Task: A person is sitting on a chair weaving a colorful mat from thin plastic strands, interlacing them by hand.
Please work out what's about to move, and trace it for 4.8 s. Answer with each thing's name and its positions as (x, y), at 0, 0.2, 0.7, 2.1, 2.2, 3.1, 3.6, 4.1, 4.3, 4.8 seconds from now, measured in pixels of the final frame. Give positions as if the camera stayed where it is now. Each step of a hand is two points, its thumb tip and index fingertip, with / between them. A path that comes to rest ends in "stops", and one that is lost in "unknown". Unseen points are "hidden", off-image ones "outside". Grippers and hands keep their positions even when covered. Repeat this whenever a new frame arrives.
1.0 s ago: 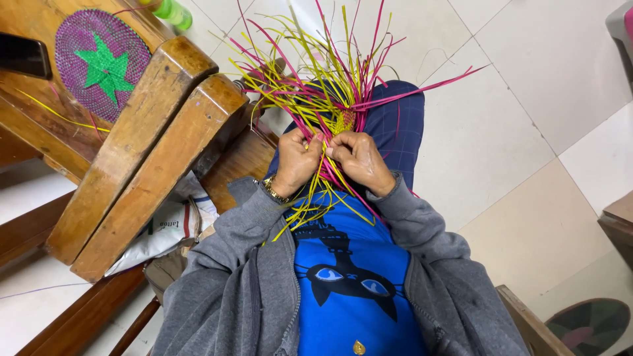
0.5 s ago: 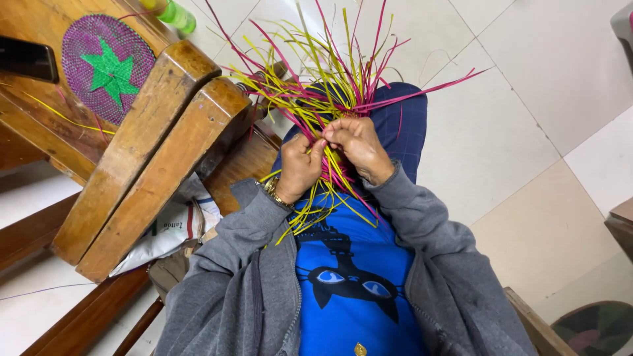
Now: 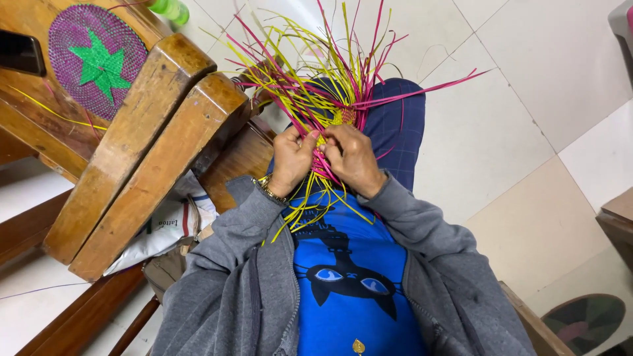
left hand: (317, 128)/(319, 129) (312, 129)/(316, 131) (322, 126)/(322, 122) (314, 139)/(319, 140) (318, 140)/(325, 140) (324, 138)/(321, 141) (317, 135)/(317, 134) (316, 133)/(319, 134) (322, 142)/(324, 138) (317, 125)/(315, 135)
right hand: (321, 144)/(322, 134) (325, 149)/(320, 144) (319, 152)/(326, 150) (325, 140)/(317, 128) (324, 135)/(313, 135) (325, 128)/(324, 130) (320, 131)/(317, 127) (327, 141)/(326, 138) (327, 131)/(331, 133) (326, 155)/(326, 145)

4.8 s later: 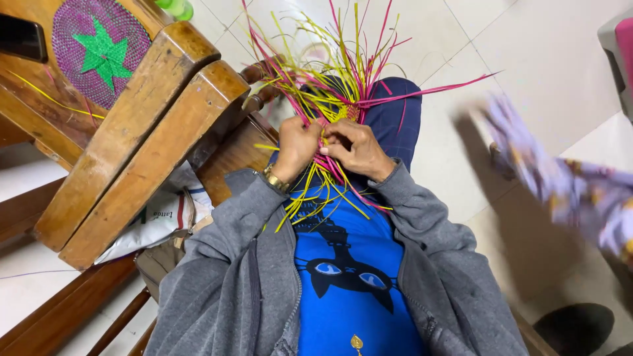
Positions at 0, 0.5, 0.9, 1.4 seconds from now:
left hand: (316, 120)/(315, 130) (309, 137)/(312, 132) (308, 141)/(309, 134) (306, 142)/(312, 145)
right hand: (325, 147)/(325, 137) (325, 137)/(326, 131) (313, 137)/(307, 129) (317, 146)/(313, 145)

